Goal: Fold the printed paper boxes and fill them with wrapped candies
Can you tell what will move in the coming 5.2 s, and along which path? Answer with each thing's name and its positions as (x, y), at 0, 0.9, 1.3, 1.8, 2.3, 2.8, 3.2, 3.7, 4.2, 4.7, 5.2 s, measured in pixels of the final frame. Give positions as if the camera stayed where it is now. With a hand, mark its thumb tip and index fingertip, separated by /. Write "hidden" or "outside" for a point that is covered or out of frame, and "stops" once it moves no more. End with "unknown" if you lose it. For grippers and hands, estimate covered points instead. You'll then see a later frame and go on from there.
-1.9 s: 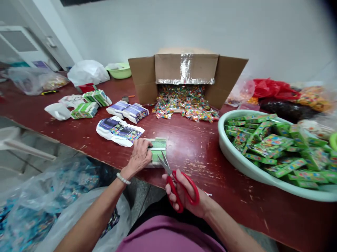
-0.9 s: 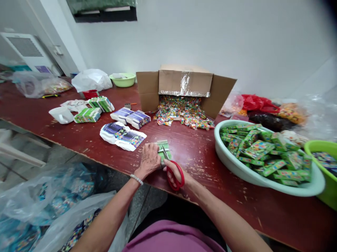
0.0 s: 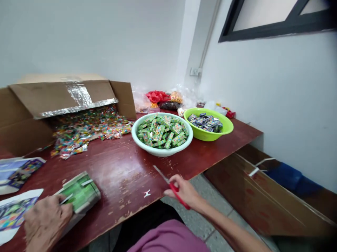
red-handled scissors: (173, 188) (198, 154) (198, 154) (198, 154) (198, 154) (198, 154) (198, 154) hidden hidden hidden hidden
stack of flat green boxes: (68, 204) (56, 213) (54, 216) (53, 216) (56, 218) (65, 212) (61, 214) (65, 215) (68, 212) (50, 214) (12, 225)
stack of flat green boxes: (86, 192) (90, 191) (91, 191) (96, 192) (100, 192) (104, 188) (106, 189) (108, 188) (108, 189) (109, 185) (126, 176)
white binding strip: (86, 183) (75, 184) (70, 184) (66, 190) (75, 186) (81, 192) (87, 198) (87, 198) (87, 198) (87, 198) (115, 159)
left hand: (68, 204)/(68, 207) (47, 213)/(50, 199) (63, 206)/(68, 190) (65, 205)/(71, 190) (77, 199)/(74, 190) (86, 196)/(88, 183) (65, 207)/(58, 194) (72, 207)/(53, 198) (77, 205)/(70, 189) (55, 207)/(47, 194) (14, 223)/(8, 211)
right hand: (165, 194)/(170, 185) (178, 179)/(178, 175) (68, 180)/(75, 177) (64, 185)/(77, 187) (83, 178)/(83, 181) (90, 190)/(98, 170) (100, 185)/(107, 167) (102, 183)/(109, 166) (101, 184)/(109, 167) (103, 179)/(113, 165) (120, 170)/(129, 158)

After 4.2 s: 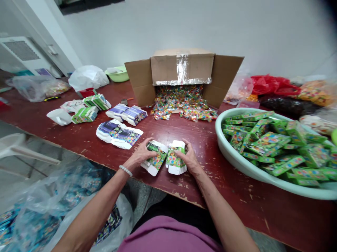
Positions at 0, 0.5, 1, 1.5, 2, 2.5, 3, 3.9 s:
stack of flat green boxes: (155, 157) (149, 152) (135, 144) (144, 142) (152, 145) (143, 139) (142, 137) (137, 135)
stack of flat green boxes: (176, 157) (178, 155) (192, 158) (190, 159) (191, 160) (191, 160) (176, 150) (168, 154)
white binding strip: (164, 154) (164, 154) (192, 138) (183, 142) (182, 145) (183, 145) (178, 128) (179, 132)
left hand: (157, 154)/(155, 140) (149, 147)/(146, 135) (134, 142)/(132, 133) (147, 139)/(145, 129) (154, 145)/(149, 131) (146, 140)/(141, 128) (148, 133)/(146, 126) (169, 152)/(173, 144)
right hand: (175, 151)/(182, 140) (177, 149)/(185, 140) (191, 150)/(200, 142) (189, 152)/(198, 142) (190, 153)/(198, 143) (190, 153)/(198, 144) (175, 142)/(185, 136) (184, 139)/(172, 141)

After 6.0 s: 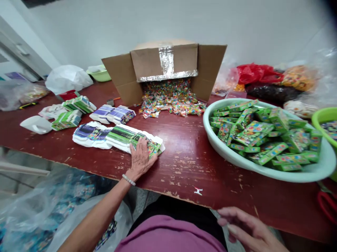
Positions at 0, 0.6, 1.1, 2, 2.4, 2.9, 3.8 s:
stack of flat green boxes: (147, 144) (145, 150) stops
green printed paper box: hidden (154, 161) (156, 174) (159, 182) (158, 173) (163, 177) (161, 188)
left hand: (155, 152)/(150, 140) (159, 163)/(153, 150) (163, 188)/(168, 188) (169, 187)/(166, 204) (173, 189)/(170, 190) (165, 176)/(154, 158) (160, 167)/(170, 170)

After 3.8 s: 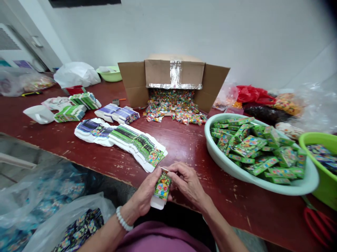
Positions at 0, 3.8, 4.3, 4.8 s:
green printed paper box: (162, 188) (131, 220) (154, 194) (162, 197)
clear-wrapped candy packet: hidden (188, 157) (182, 165) (175, 180)
left hand: (163, 168)/(170, 173) (134, 220)/(137, 203) (157, 201)/(160, 190) (166, 205)/(169, 193)
right hand: (169, 172)/(166, 174) (188, 157)/(190, 158) (186, 164)/(186, 161) (177, 177)/(177, 174)

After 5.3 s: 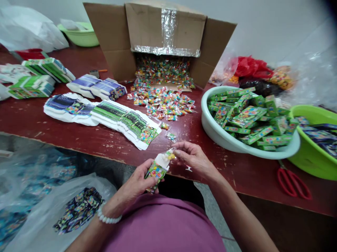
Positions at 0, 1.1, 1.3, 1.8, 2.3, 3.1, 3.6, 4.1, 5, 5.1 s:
green printed paper box: (156, 173) (152, 175) (153, 173) (154, 176) (155, 175) (162, 178) stops
left hand: (162, 179)/(164, 167) (155, 160)/(158, 165) (155, 158)/(159, 166) (156, 156)/(161, 167) (157, 160)/(161, 163) (161, 155)/(169, 167) (162, 157)/(171, 169) (160, 156)/(171, 171) (157, 156)/(171, 169) (156, 157)/(170, 168)
right hand: (172, 151)/(172, 149) (157, 162)/(156, 155) (159, 160)/(154, 161) (157, 161)/(156, 161) (156, 168)/(154, 163) (160, 174)/(161, 164) (166, 165)/(167, 169) (164, 173)/(170, 159) (172, 168)/(173, 165) (170, 173)/(169, 170)

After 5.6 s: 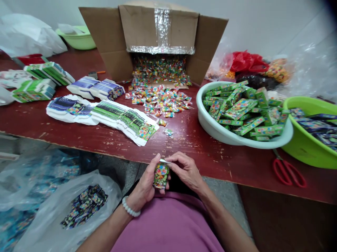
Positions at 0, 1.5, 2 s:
green printed paper box: (161, 175) (164, 170) (280, 79)
left hand: (160, 155)/(170, 165) (159, 149)/(167, 151) unknown
right hand: (169, 164)/(166, 161) (165, 178)/(160, 148) (287, 71)/(288, 74)

